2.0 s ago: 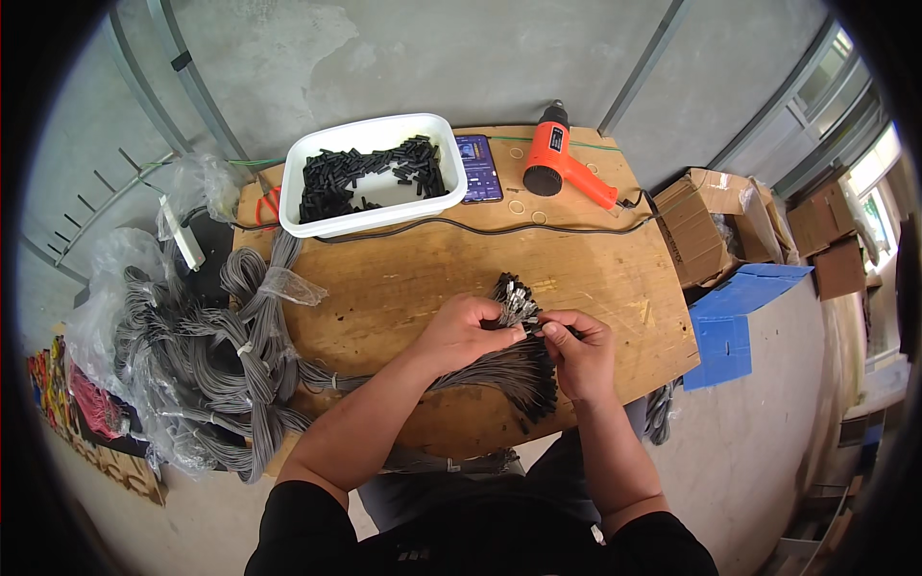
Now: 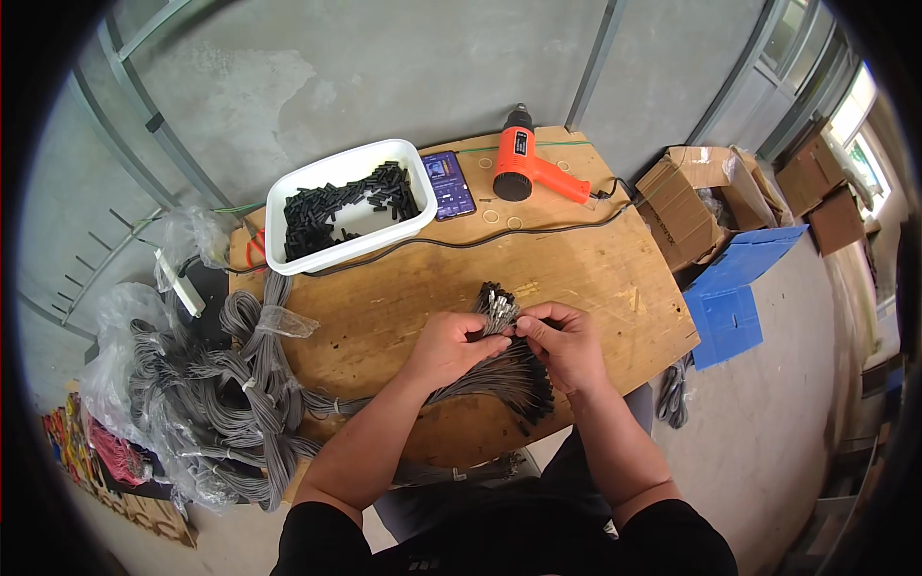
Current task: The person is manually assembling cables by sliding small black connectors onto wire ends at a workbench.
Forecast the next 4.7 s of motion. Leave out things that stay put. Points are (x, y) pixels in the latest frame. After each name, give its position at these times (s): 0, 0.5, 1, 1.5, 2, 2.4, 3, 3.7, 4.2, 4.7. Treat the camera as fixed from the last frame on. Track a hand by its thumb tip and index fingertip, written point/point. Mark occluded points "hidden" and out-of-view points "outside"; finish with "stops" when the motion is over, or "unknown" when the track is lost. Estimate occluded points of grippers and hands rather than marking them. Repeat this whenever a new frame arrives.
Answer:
right hand: (525, 322)/(520, 313) (524, 326)/(523, 324) (555, 307)/(538, 296) (549, 308)/(545, 317) (541, 311)/(536, 317) (529, 322)/(526, 313) (530, 320)/(529, 316) (542, 311)/(532, 315) (535, 316)/(525, 322) (547, 311)/(542, 314)

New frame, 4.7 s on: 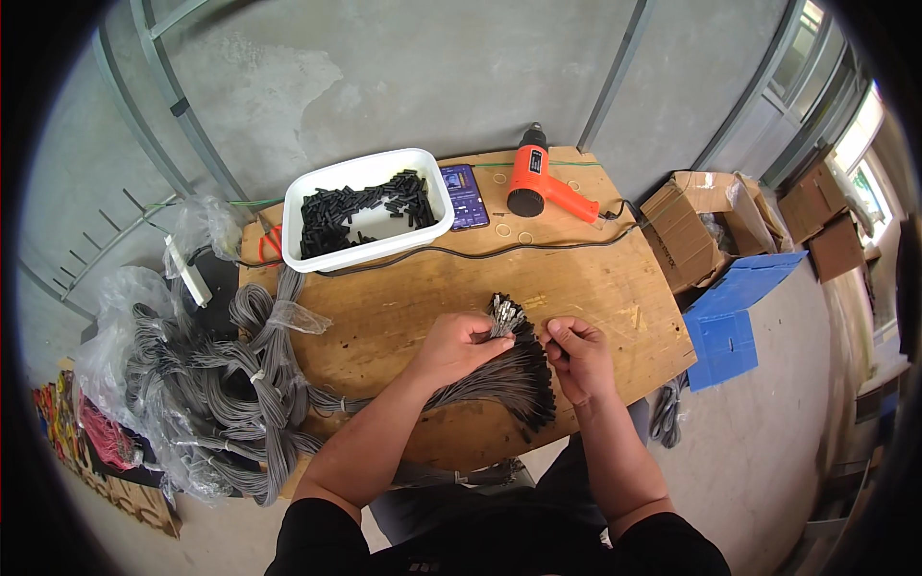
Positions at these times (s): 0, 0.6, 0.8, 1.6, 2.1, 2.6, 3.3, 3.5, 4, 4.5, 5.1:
handful of small black connector sleeves: (562, 350) (571, 329) (568, 329) (561, 337) (560, 347) (558, 338) (560, 337) (560, 338) (560, 341) (559, 349) (551, 351)
right hand: (553, 323)/(548, 326) (546, 323)/(545, 317) (543, 326)/(541, 318) (533, 335)/(534, 333) (551, 321)/(544, 314) (539, 329)/(537, 324) (535, 332)/(534, 322) (533, 334)/(531, 325) (531, 337)/(530, 328) (548, 324)/(541, 319) (544, 325)/(533, 328)

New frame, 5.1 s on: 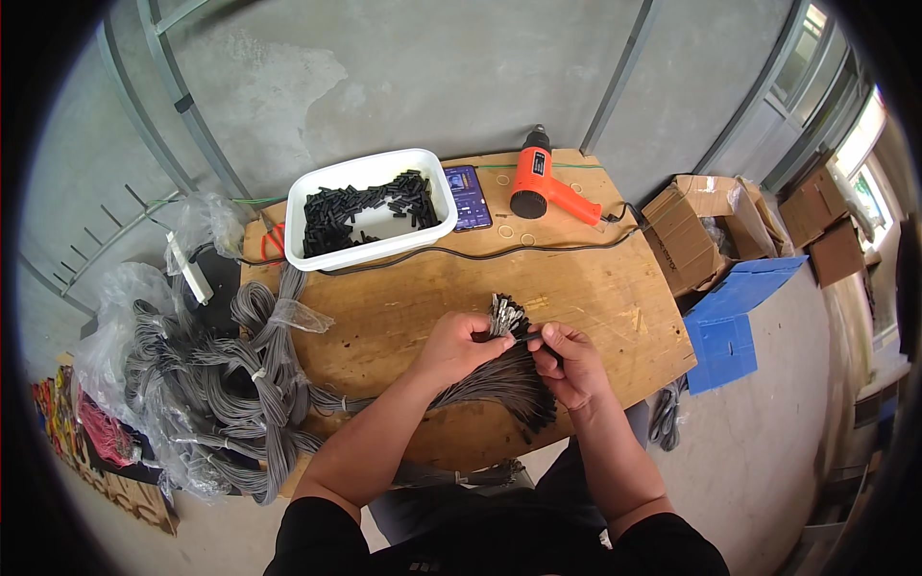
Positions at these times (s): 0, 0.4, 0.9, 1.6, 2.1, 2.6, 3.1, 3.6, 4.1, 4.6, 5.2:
handful of small black connector sleeves: (553, 353) (565, 350) (560, 336) (558, 340) (565, 337) (549, 351) (555, 339) (559, 338) (560, 339) (553, 347) (549, 352)
right hand: (546, 327)/(535, 329) (556, 323)/(547, 324) (536, 331)/(533, 325) (557, 319)/(540, 311) (569, 308)/(559, 307) (544, 323)/(537, 318) (537, 327)/(533, 319) (536, 328)/(532, 322) (536, 327)/(533, 323) (551, 318)/(537, 324) (540, 324)/(531, 327)

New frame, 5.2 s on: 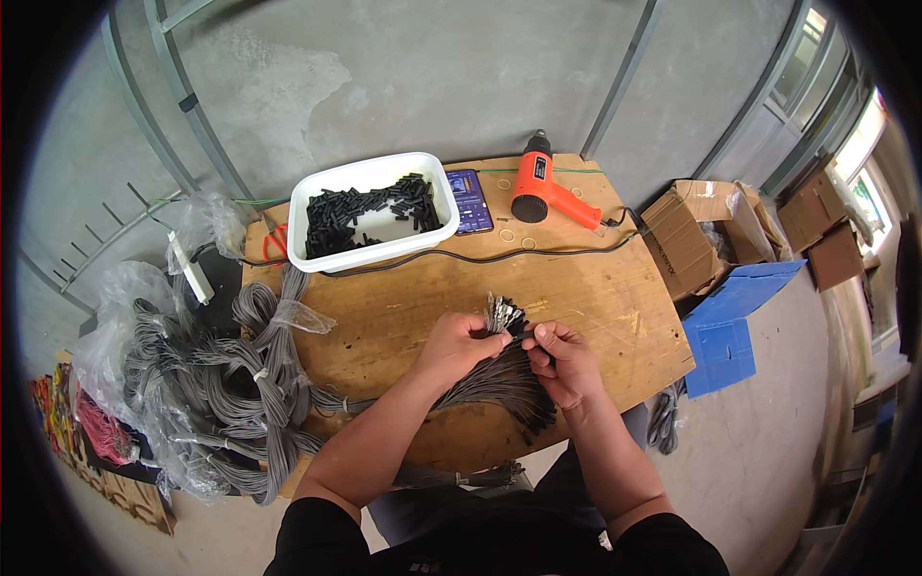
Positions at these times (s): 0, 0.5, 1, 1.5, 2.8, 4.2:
handful of small black connector sleeves: (550, 354) (558, 352) (561, 331) (556, 340) (551, 344) (559, 338)

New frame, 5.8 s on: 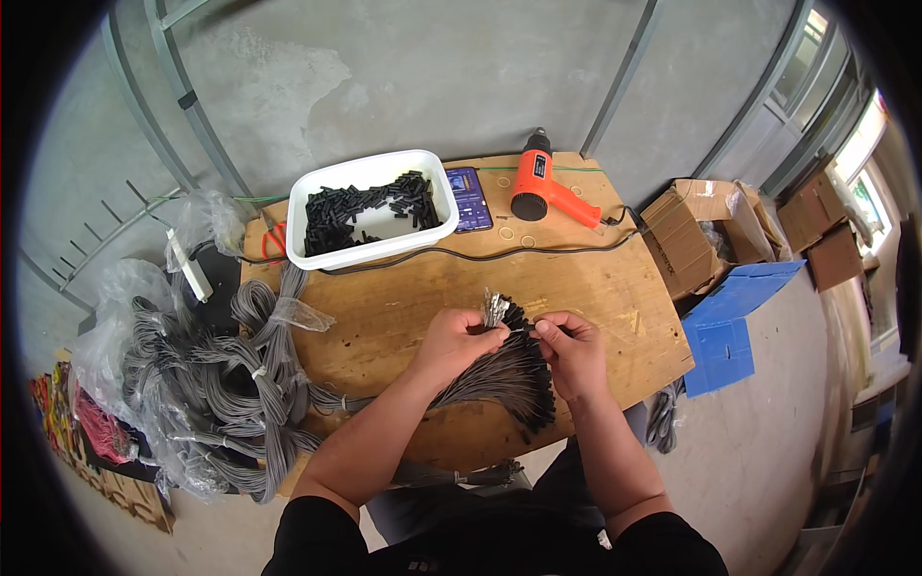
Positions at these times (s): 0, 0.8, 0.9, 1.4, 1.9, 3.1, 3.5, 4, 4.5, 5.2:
handful of small black connector sleeves: (562, 334) (549, 350) (547, 350) (545, 350) (545, 351) (553, 340) (553, 336) (557, 341) (549, 344) (553, 331)

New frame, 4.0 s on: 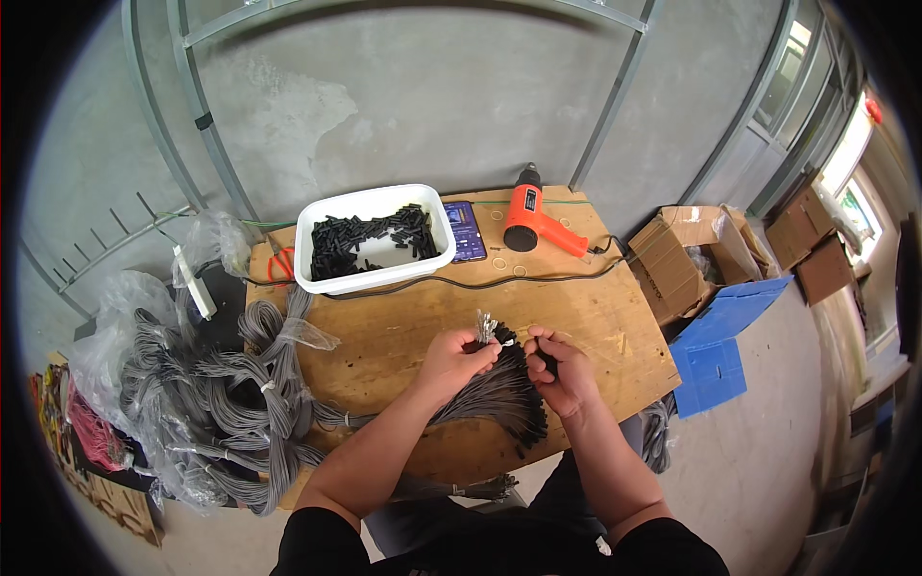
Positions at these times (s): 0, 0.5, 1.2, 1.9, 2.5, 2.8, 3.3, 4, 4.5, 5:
right hand: (545, 340)/(537, 332) (530, 343)/(525, 340) (525, 344)/(522, 337) (525, 344)/(523, 338) (535, 337)/(531, 338) (535, 338)/(525, 343) (526, 343)/(520, 344) (514, 345)/(511, 340) (512, 350)/(513, 350) (537, 335)/(524, 334)

